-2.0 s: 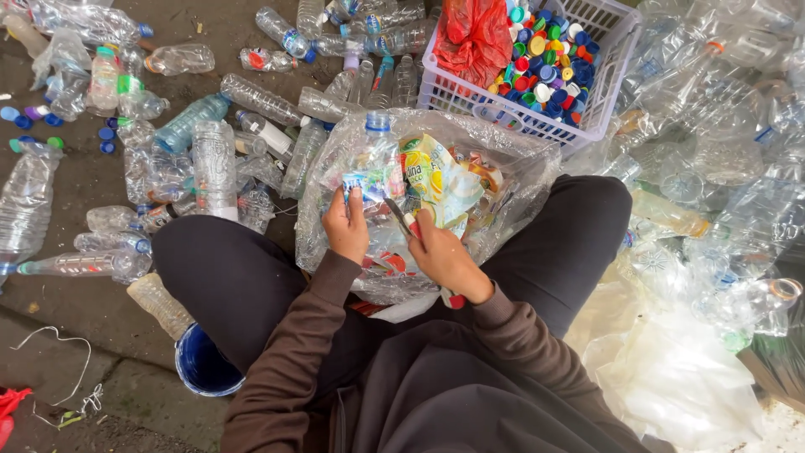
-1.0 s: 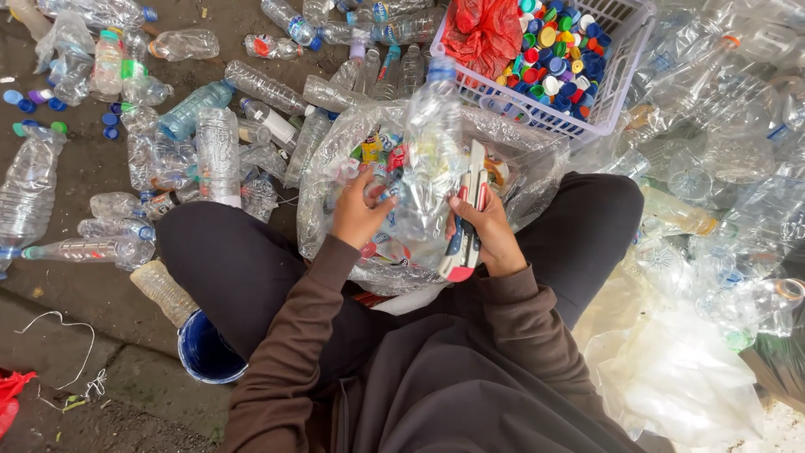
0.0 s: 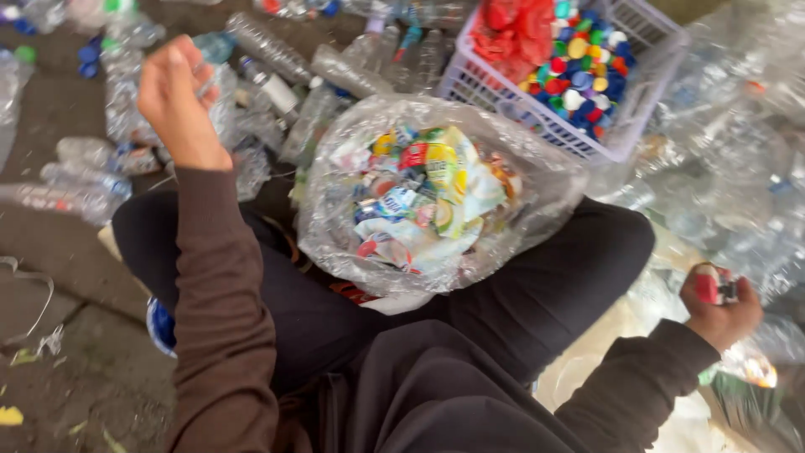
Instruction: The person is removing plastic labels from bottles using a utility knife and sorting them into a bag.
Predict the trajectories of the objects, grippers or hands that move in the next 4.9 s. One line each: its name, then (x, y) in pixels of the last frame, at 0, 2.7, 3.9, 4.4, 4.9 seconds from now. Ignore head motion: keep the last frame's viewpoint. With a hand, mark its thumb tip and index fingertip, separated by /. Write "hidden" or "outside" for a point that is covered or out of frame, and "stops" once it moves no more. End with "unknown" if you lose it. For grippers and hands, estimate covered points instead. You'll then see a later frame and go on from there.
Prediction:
red and white utility knife: (717, 289) (636, 168) (452, 164) (460, 172) (425, 187)
small clear bottle with red neck ring: (141, 160) (181, 142) (419, 152) (426, 156) (379, 151)
black and orange bottle label: hidden hidden (414, 177) (423, 173) (383, 173)
red-orange bottle cap: hidden hidden (422, 106) (428, 106) (375, 97)
left hand: (179, 58)/(189, 53) (198, 154)/(165, 151) (411, 164)/(392, 123) (429, 195)/(410, 149) (374, 134)/(376, 138)
right hand: (743, 280)/(739, 275) (659, 119)/(653, 117) (409, 175)/(436, 160) (420, 176)/(447, 163) (420, 195)/(420, 186)

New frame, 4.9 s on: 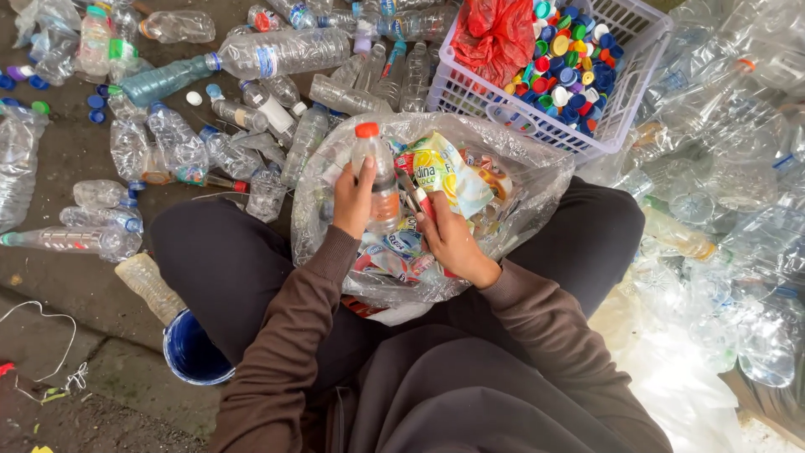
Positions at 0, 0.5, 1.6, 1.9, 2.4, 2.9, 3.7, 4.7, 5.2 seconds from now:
red and white utility knife: (423, 208) (400, 218) (404, 219) (404, 216) (403, 213) (399, 215) (385, 212) (381, 217) (409, 223)
small clear bottle with red neck ring: (376, 179) (356, 180) (364, 183) (365, 180) (369, 186) (384, 202) (359, 186) (352, 189) (331, 164)
black and orange bottle label: (382, 199) (372, 206) (377, 210) (378, 210) (379, 208) hidden hidden (367, 212) (364, 199)
red-orange bottle cap: (367, 130) (347, 143) (359, 148) (364, 149) (372, 159) (398, 182) (359, 159) (347, 160) (309, 130)
left hand: (370, 164)/(373, 167) (374, 150)/(364, 154) (382, 158)/(365, 165) (386, 160)/(367, 167) (393, 170)/(365, 169) (413, 193)/(381, 179) (379, 174)/(355, 176) (376, 170)/(353, 170) (329, 142)/(329, 139)
right hand: (418, 216)/(418, 207) (400, 228)/(405, 223) (405, 237)/(412, 232) (406, 234)/(412, 231) (411, 233)/(417, 229) (407, 232)/(411, 226) (395, 233)/(397, 225) (399, 236)/(396, 230) (421, 241)/(422, 232)

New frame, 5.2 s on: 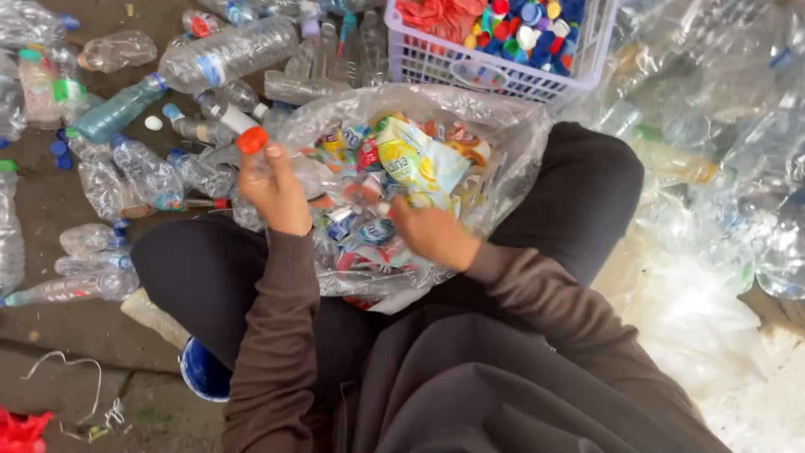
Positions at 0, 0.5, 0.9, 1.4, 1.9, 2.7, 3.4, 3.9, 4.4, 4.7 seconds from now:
red and white utility knife: (387, 209) (401, 177) (454, 176) (490, 138) (492, 144) (442, 143) (433, 178) (549, 34) (435, 165) (447, 157)
small clear bottle with red neck ring: (287, 170) (339, 175) (376, 158) (417, 105) (418, 118) (402, 188) (399, 228) (379, 189) (393, 167) (409, 136)
black and orange bottle label: (330, 199) (355, 203) (359, 182) (377, 189) (377, 191) (377, 191) (377, 191) hidden hidden hidden
red-orange bottle cap: (252, 140) (283, 143) (322, 134) (348, 79) (348, 100) hidden hidden hidden hidden hidden
left hand: (277, 148)/(278, 144) (292, 151)/(321, 154) (387, 184)/(375, 166) (358, 198)/(354, 190) (266, 154)/(263, 153) (398, 206)/(391, 169) (402, 224)/(408, 210) (390, 199)/(386, 170) (375, 165)/(362, 139) (410, 195)/(396, 169)
right hand: (404, 224)/(403, 214) (374, 223)/(398, 183) (420, 194)/(435, 157) (455, 152)/(475, 113) (460, 160)/(475, 119) (414, 167)/(421, 161) (416, 198)/(423, 200) (519, 37)/(526, 9) (407, 210)/(426, 191) (423, 173)/(426, 163)

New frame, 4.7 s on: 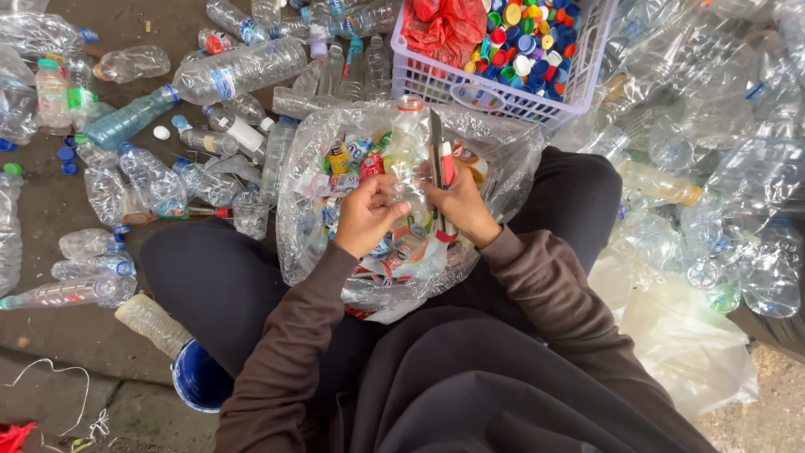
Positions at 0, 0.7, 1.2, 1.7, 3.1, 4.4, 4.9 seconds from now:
red and white utility knife: (443, 172) (413, 189) (431, 190) (435, 185) outside (448, 122) (426, 181)
small clear bottle with red neck ring: (409, 151) (375, 194) (384, 194) (385, 189) hidden hidden hidden
clear Prima water bottle: (367, 19) (367, 19) (367, 19) (367, 19) outside (350, 84) (384, 182)
blue Prima bottle label: hidden hidden hidden hidden outside (327, 66) (384, 174)
light blue bottle cap: hidden hidden hidden hidden hidden (251, 2) (355, 97)
left hand: (407, 206)/(395, 181) (359, 183)/(352, 174) (371, 191)/(359, 174) (386, 183)/(380, 172) (203, 178)/(186, 162) (345, 156)/(308, 119) (403, 216)/(354, 178)
right hand: (419, 185)/(423, 177) (395, 216)/(402, 203) (401, 218)/(415, 201) (403, 205)/(416, 199) outside (419, 172)/(420, 127) (390, 207)/(400, 172)

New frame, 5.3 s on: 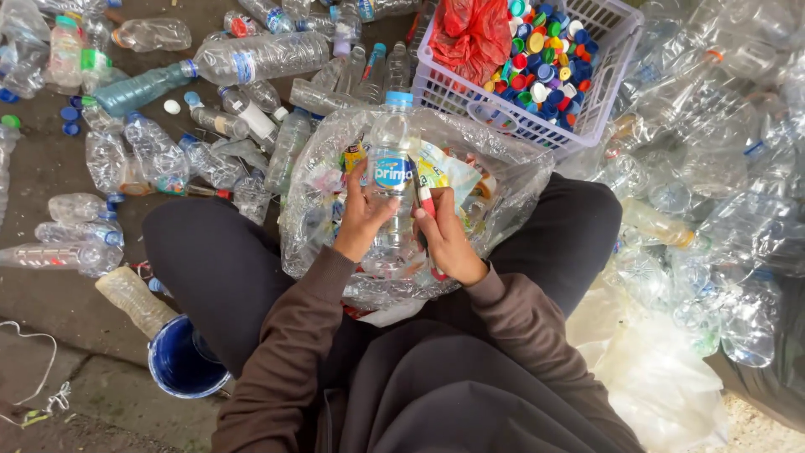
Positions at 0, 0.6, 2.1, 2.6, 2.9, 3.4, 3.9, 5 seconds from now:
red and white utility knife: (426, 204) (411, 209) (424, 237) (438, 226) (433, 205) (468, 176) (469, 196) (510, 157)
clear Prima water bottle: (392, 186) (369, 192) (375, 191) (375, 194) (385, 206) (394, 220) (352, 187) (361, 193)
blue Prima bottle label: (392, 171) (377, 178) (381, 183) (375, 180) (359, 183) hidden hidden hidden
light blue bottle cap: (399, 99) (375, 102) (383, 108) (379, 106) (389, 116) (420, 125) (316, 98) (505, 174)
left hand: (398, 200)/(368, 159) (390, 187)/(348, 147) (390, 189)/(353, 149) (376, 187)/(350, 150) (358, 189)/(357, 157) (369, 201)/(397, 198) (372, 202)/(341, 158) (366, 208)/(367, 168)
right hand: (422, 210)/(422, 201) (402, 210)/(405, 210) (412, 229)/(413, 233) (420, 217)/(429, 214) (409, 201)/(416, 205) (451, 175)/(455, 177) (442, 213)/(459, 217) (509, 184)/(507, 142)

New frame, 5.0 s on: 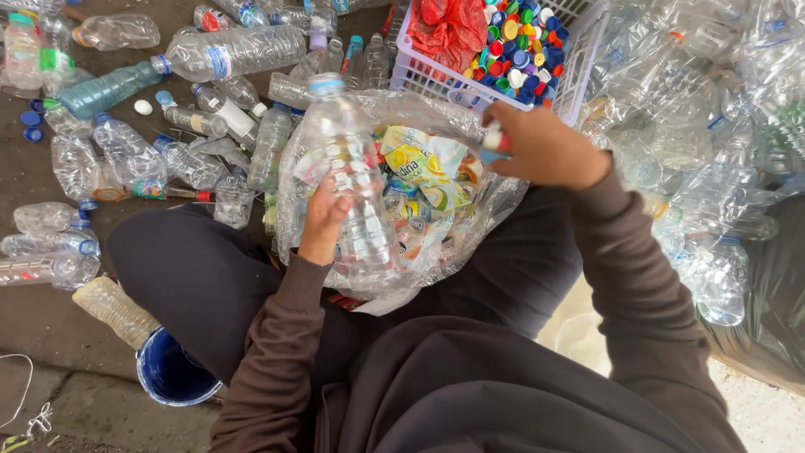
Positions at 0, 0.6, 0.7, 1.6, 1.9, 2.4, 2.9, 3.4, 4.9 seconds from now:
red and white utility knife: (494, 140) (441, 154) (444, 150) (598, 73) (443, 200) (435, 201) (436, 203) (433, 210) (451, 178)
clear Prima water bottle: (350, 182) (382, 205) (379, 203) (373, 189) (382, 181) (383, 153) (397, 173) (394, 220) (406, 239)
light blue bottle cap: (491, 157) (436, 156) (448, 145) (552, 39) hidden hidden hidden hidden hidden
left hand: (355, 198)/(352, 159) (342, 195)/(419, 179) (336, 198)/(414, 175) (380, 211)/(357, 172) (391, 204)/(362, 164) (392, 218)/(380, 198) (388, 210)/(384, 191) (392, 217)/(374, 185) (375, 201)/(367, 168)
right hand: (495, 167)/(491, 125) (430, 168)/(442, 137) (434, 163)/(447, 135) (572, 58)/(586, 75) (405, 223)/(419, 208) (400, 217)/(412, 208) (405, 211)/(419, 216) (405, 224)/(422, 229) (426, 194)/(435, 199)

